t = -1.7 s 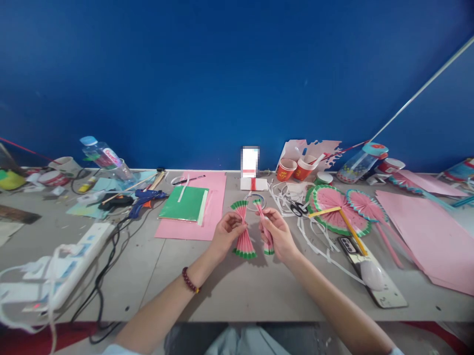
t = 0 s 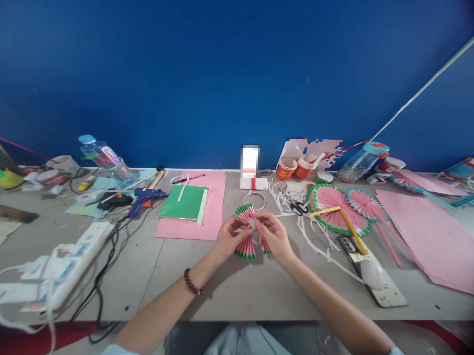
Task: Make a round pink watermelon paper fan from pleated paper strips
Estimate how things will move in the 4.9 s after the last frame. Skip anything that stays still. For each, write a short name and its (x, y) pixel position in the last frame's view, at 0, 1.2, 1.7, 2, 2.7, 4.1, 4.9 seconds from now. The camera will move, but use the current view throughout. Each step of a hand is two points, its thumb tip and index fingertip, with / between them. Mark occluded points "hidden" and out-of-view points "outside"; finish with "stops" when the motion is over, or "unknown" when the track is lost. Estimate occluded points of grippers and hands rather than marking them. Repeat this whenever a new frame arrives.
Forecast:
left hand: (252, 231)/(245, 226) (253, 232)/(248, 226) (251, 230)/(247, 225) (249, 227)/(245, 222) (246, 224)/(240, 221) (242, 222)/(236, 219) (241, 220)/(234, 218)
right hand: (258, 222)/(256, 218) (254, 224)/(253, 221) (254, 226)/(249, 222) (252, 230)/(247, 217) (251, 231)/(246, 221) (252, 237)/(243, 219) (249, 233)/(242, 221)

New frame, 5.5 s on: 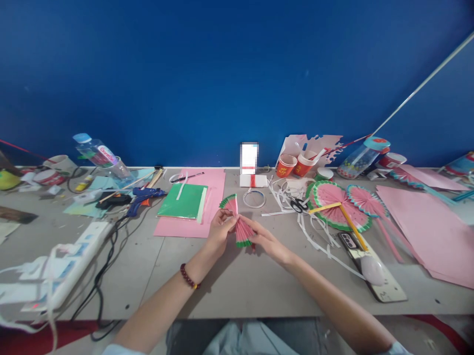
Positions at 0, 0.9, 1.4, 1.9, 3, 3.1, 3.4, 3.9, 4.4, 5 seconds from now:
pink and green pleated paper fan: (239, 220) (236, 220) (237, 221) (236, 218) (234, 218) (235, 217) (233, 217) (239, 223) (242, 219) (247, 229)
left hand: (238, 216)/(230, 215) (241, 218)/(235, 219) (242, 220)/(235, 223) (245, 225)/(244, 221) unknown
right hand: (250, 237)/(240, 217) (252, 236)/(241, 219) (247, 231)/(247, 227) (252, 227)/(246, 225) (257, 226)/(251, 228) (259, 225)/(253, 228) (253, 227)/(250, 222) (249, 232)/(247, 228) (253, 226)/(250, 227) (250, 229)/(251, 231)

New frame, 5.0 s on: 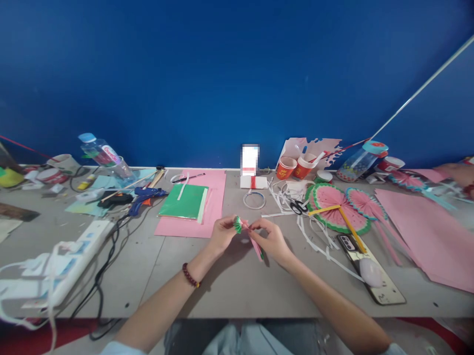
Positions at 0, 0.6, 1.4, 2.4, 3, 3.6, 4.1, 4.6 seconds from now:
pink and green pleated paper fan: (247, 230) (249, 228) (247, 228) (247, 231) (246, 224) (238, 218) stops
left hand: (247, 226)/(244, 226) (240, 220)/(241, 218) (247, 228)/(246, 221) (248, 226)/(246, 226) (244, 226)/(243, 219) (230, 211)/(230, 211) (224, 207)/(227, 209) (221, 205)/(225, 207)

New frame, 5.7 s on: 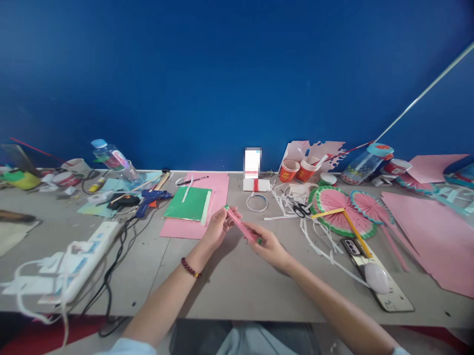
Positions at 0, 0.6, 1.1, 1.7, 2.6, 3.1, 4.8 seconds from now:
pink and green pleated paper fan: (241, 226) (246, 229) (248, 232) (248, 235) (243, 228) (237, 221) (236, 225)
left hand: (225, 209)/(235, 210) (246, 223)/(246, 219) (250, 228)/(250, 225) (251, 228)/(249, 233) (248, 226)/(246, 225) (242, 219)/(240, 217) (238, 217)/(242, 222)
right hand: (251, 240)/(243, 224) (256, 230)/(247, 226) (253, 232)/(250, 233) (253, 235)/(252, 237) (262, 221)/(262, 222) (265, 215)/(260, 209) unknown

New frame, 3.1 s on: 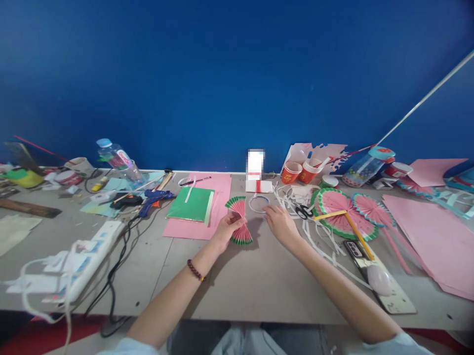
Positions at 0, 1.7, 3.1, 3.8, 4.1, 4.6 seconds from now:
thin white tape roll: (259, 204) hidden (221, 195) stops
white card wound with red thread: (258, 186) (258, 186) (258, 186) (255, 200) stops

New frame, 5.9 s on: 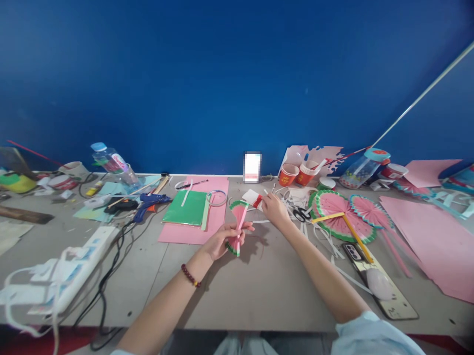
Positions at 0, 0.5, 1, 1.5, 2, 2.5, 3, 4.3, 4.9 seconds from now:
black-handled scissors: (298, 212) (298, 212) (298, 212) (297, 211) (309, 197) (312, 199) (300, 200) (275, 219) (274, 220)
right hand: (264, 203)/(261, 202) (260, 205)/(262, 198) (270, 202)/(268, 201) (301, 216)/(304, 217) (321, 198)/(320, 199) (318, 205)/(322, 198) (300, 200)/(303, 206) (277, 215)/(280, 228) (277, 216)/(280, 229)

